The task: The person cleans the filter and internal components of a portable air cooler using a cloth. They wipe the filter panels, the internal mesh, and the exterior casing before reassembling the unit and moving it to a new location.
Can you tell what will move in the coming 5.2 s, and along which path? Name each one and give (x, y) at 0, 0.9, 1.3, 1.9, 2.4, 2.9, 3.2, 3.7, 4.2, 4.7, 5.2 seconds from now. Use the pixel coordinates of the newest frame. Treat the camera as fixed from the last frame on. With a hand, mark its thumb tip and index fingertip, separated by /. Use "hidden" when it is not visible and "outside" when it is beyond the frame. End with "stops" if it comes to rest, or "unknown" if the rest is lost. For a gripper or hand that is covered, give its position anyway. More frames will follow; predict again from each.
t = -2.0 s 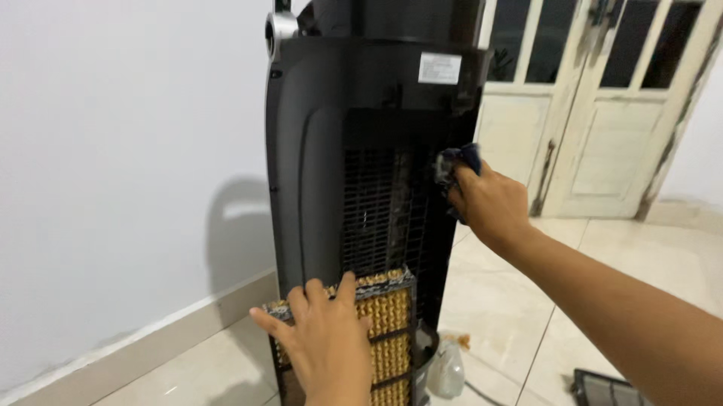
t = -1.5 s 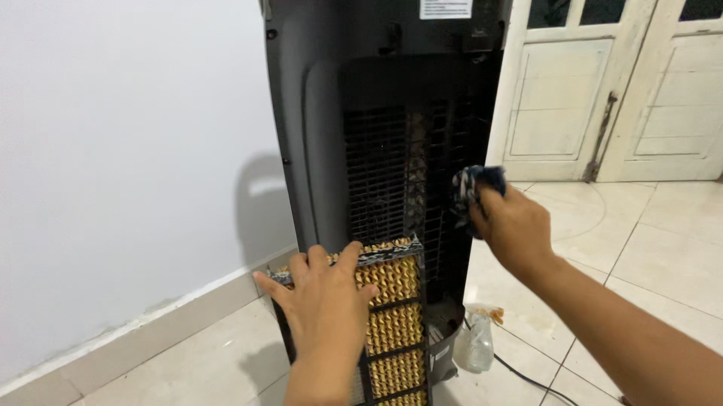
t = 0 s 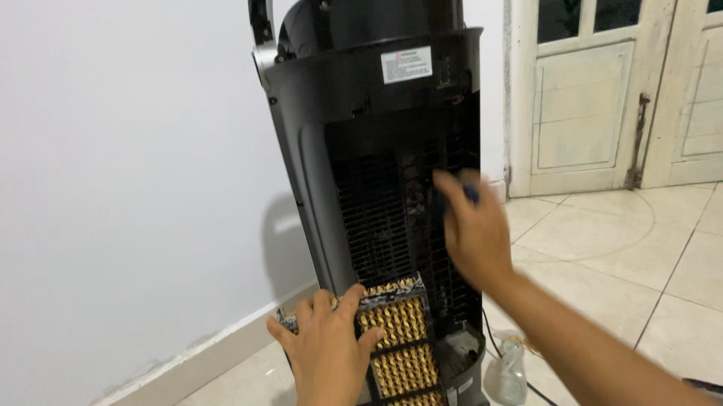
dark blue patterned cloth: (463, 194) (446, 273) (391, 212) (352, 192) (344, 168) (354, 185) (384, 144) (358, 160) (371, 207) (369, 239) (373, 283)
black-framed honeycomb filter panel: (375, 370) (376, 387) (323, 388) (315, 364) (308, 350) (309, 353) (310, 351) (306, 346) (318, 355) (323, 385) (326, 394)
left hand: (380, 336)/(360, 291) (377, 333)/(360, 284) (324, 334)/(314, 291) (336, 303)/(307, 259) (337, 307)/(312, 258) (336, 316)/(315, 270) (333, 319)/(313, 269) (336, 321)/(314, 271) (343, 317)/(323, 281) (337, 329)/(333, 320) (361, 331)/(340, 328)
right hand: (452, 216)/(443, 187) (449, 295)/(432, 274) (399, 245)/(381, 224) (347, 217)/(342, 189) (335, 186)/(332, 157) (343, 208)/(335, 186) (364, 172)/(355, 143) (356, 171)/(337, 142) (367, 247)/(346, 213) (361, 275)/(353, 244) (370, 317)/(364, 294)

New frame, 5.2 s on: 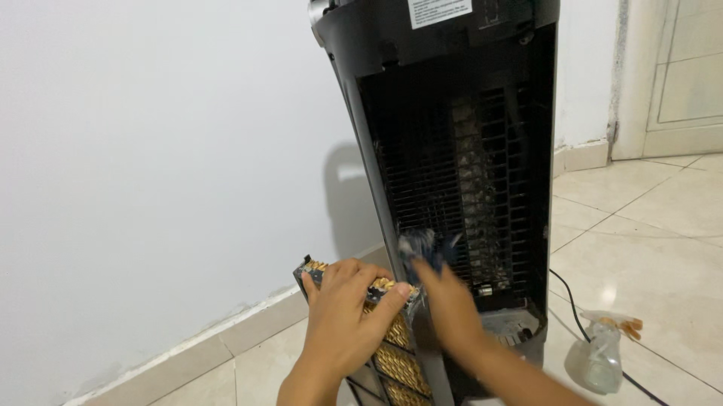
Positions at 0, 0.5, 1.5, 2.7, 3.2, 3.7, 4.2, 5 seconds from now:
dark blue patterned cloth: (425, 250) (452, 240) (457, 318) (537, 245) outside (614, 103) outside (637, 205)
black-framed honeycomb filter panel: (371, 350) (376, 358) (371, 379) (459, 371) (453, 264) (414, 237) (487, 229) (439, 257)
left hand: (407, 295)/(387, 290) (442, 326)/(394, 276) (430, 350)/(387, 275) (445, 256)/(368, 215) (207, 215)/(217, 260) (234, 258)/(254, 280) (290, 246)/(321, 263) (291, 196)/(294, 239)
right hand: (420, 283)/(415, 260) (460, 277)/(446, 265) (458, 348)/(449, 323) (487, 287)/(507, 257) (711, 94)/(716, 116) (562, 131)/(565, 125) (679, 103)/(674, 93) (587, 190)/(611, 198)

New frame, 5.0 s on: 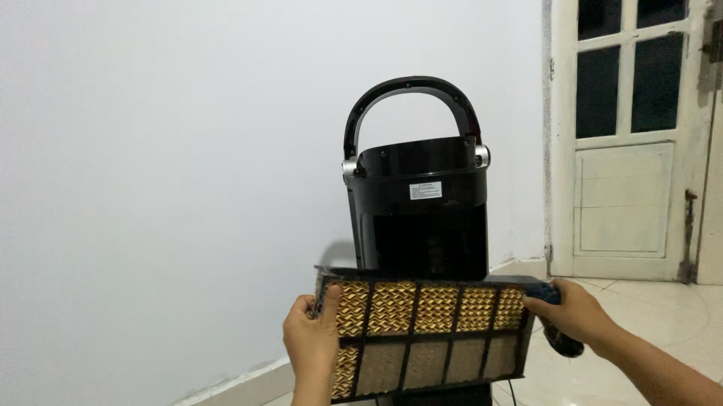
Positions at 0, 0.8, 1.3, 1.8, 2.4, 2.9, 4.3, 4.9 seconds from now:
dark blue patterned cloth: (554, 314) (521, 291) (616, 376) (634, 301) (555, 250) (519, 235) (554, 260) (538, 251)
black-framed honeycomb filter panel: (427, 336) (442, 359) (423, 353) (448, 323) (470, 330) (451, 325) (451, 321) (444, 318)
left hand: (339, 285)/(332, 313) (404, 281)/(374, 297) (303, 342)/(306, 361) (349, 350)/(339, 354) (407, 364)/(381, 339) (412, 350)/(389, 323) (405, 342)/(388, 320) (398, 335)/(384, 317)
right hand: (523, 300)/(539, 307) (486, 298)/(494, 278) (558, 315)/(561, 334) (567, 277)/(564, 268) (519, 285)/(518, 243) (492, 275)/(490, 237) (489, 261)/(491, 228) (477, 248)/(474, 216)

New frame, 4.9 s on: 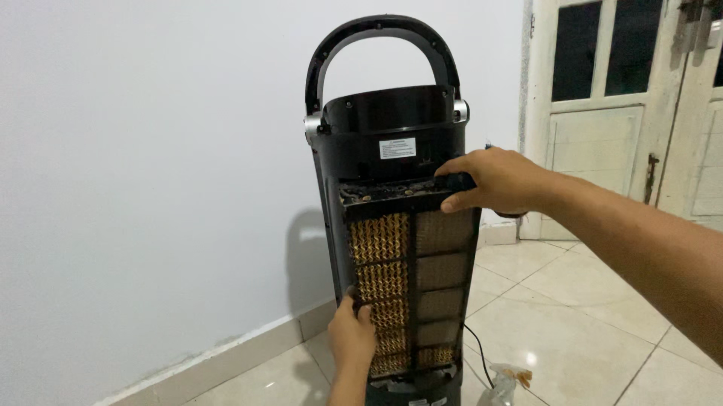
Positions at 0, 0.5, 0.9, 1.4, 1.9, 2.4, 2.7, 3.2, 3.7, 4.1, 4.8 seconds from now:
dark blue patterned cloth: (506, 211) (505, 218) (472, 159) (454, 186) (469, 206) (465, 232) (472, 243) (483, 249) (486, 245) (485, 258) (509, 289)
black-framed honeycomb filter panel: (410, 288) (413, 287) (411, 287) (409, 283) (402, 281) (406, 280) (409, 287) (412, 285) (412, 283) (414, 286) (406, 315)
left hand: (364, 307)/(349, 290) (366, 307)/(351, 288) (371, 315)/(341, 289) (393, 304)/(343, 273) (394, 303)/(338, 268) (371, 293)/(342, 271) (357, 287)/(343, 279) (360, 276)/(347, 267) (378, 299)/(355, 278) (374, 319)/(356, 299) (376, 349)/(363, 333)
right hand: (442, 211)/(440, 176) (444, 216)/(446, 181) (440, 211)/(439, 177) (459, 224)/(420, 182) (455, 238)/(427, 195) (447, 213)/(460, 183) (451, 210)/(467, 192) (464, 201)/(459, 202) (462, 199)/(458, 198) (458, 217)/(457, 216) (475, 247)/(472, 239)

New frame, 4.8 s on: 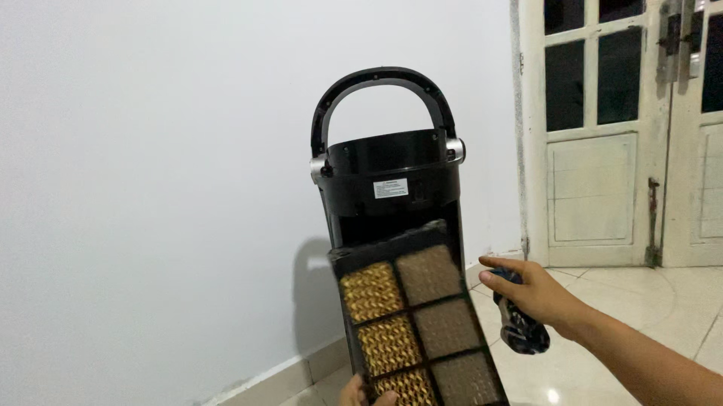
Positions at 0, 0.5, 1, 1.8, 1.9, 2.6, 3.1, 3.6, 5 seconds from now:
dark blue patterned cloth: (520, 318) (514, 331) (532, 290) (473, 224) (470, 227) (446, 189) (489, 261) (484, 261) (477, 272)
black-framed honeycomb filter panel: (418, 344) (332, 315) (391, 298) (429, 318) (430, 322) (417, 317) (416, 312) stops
left hand: (389, 379)/(376, 363) (338, 346)/(349, 345) (399, 347)/(420, 375) (384, 343)/(360, 337) (384, 343)/(364, 336) (384, 340)/(352, 321) (376, 295)/(345, 275) (362, 280)/(347, 265) (358, 275)/(359, 274)
right hand: (484, 275)/(481, 267) (462, 297)/(472, 284) (457, 279)/(455, 261) (471, 265)/(460, 246) (470, 266)/(459, 246) (440, 248)/(423, 198) (458, 231)/(469, 223) (450, 222)/(465, 231) (449, 229)/(450, 230)

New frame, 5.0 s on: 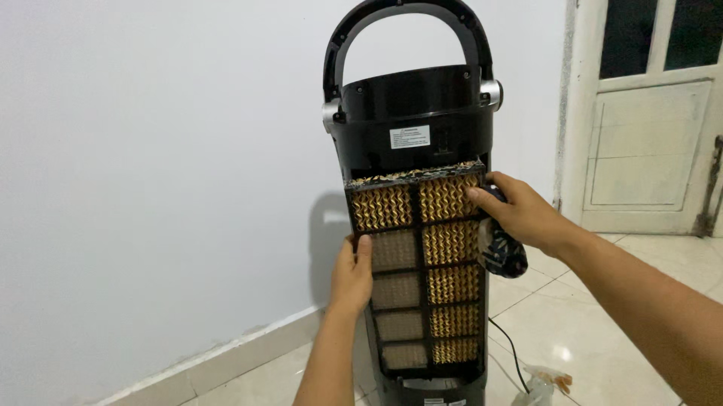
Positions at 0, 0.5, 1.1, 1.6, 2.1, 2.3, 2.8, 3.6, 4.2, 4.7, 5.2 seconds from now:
dark blue patterned cloth: (499, 241) (531, 309) (502, 331) (505, 326) (503, 324) (501, 323) (498, 322) (533, 240) (519, 228) (530, 232) (527, 224)
left hand: (364, 238)/(366, 237) (354, 246)/(355, 245) (362, 241)/(360, 242) (359, 233)/(362, 235) (362, 240)/(362, 243) (367, 242)/(373, 240) (374, 249)/(367, 250) (364, 180)/(356, 186) (364, 182)/(358, 181) (370, 184)/(360, 189) (365, 179)/(357, 179)
right hand: (471, 192)/(471, 193) (475, 286)/(484, 241) (474, 303)/(469, 269) (481, 294)/(481, 268) (481, 293)/(483, 269) (481, 295)/(484, 274) (473, 285)/(486, 270) (494, 183)/(505, 169) (482, 173)/(484, 153) (488, 174)/(503, 179) (482, 171)/(497, 174)

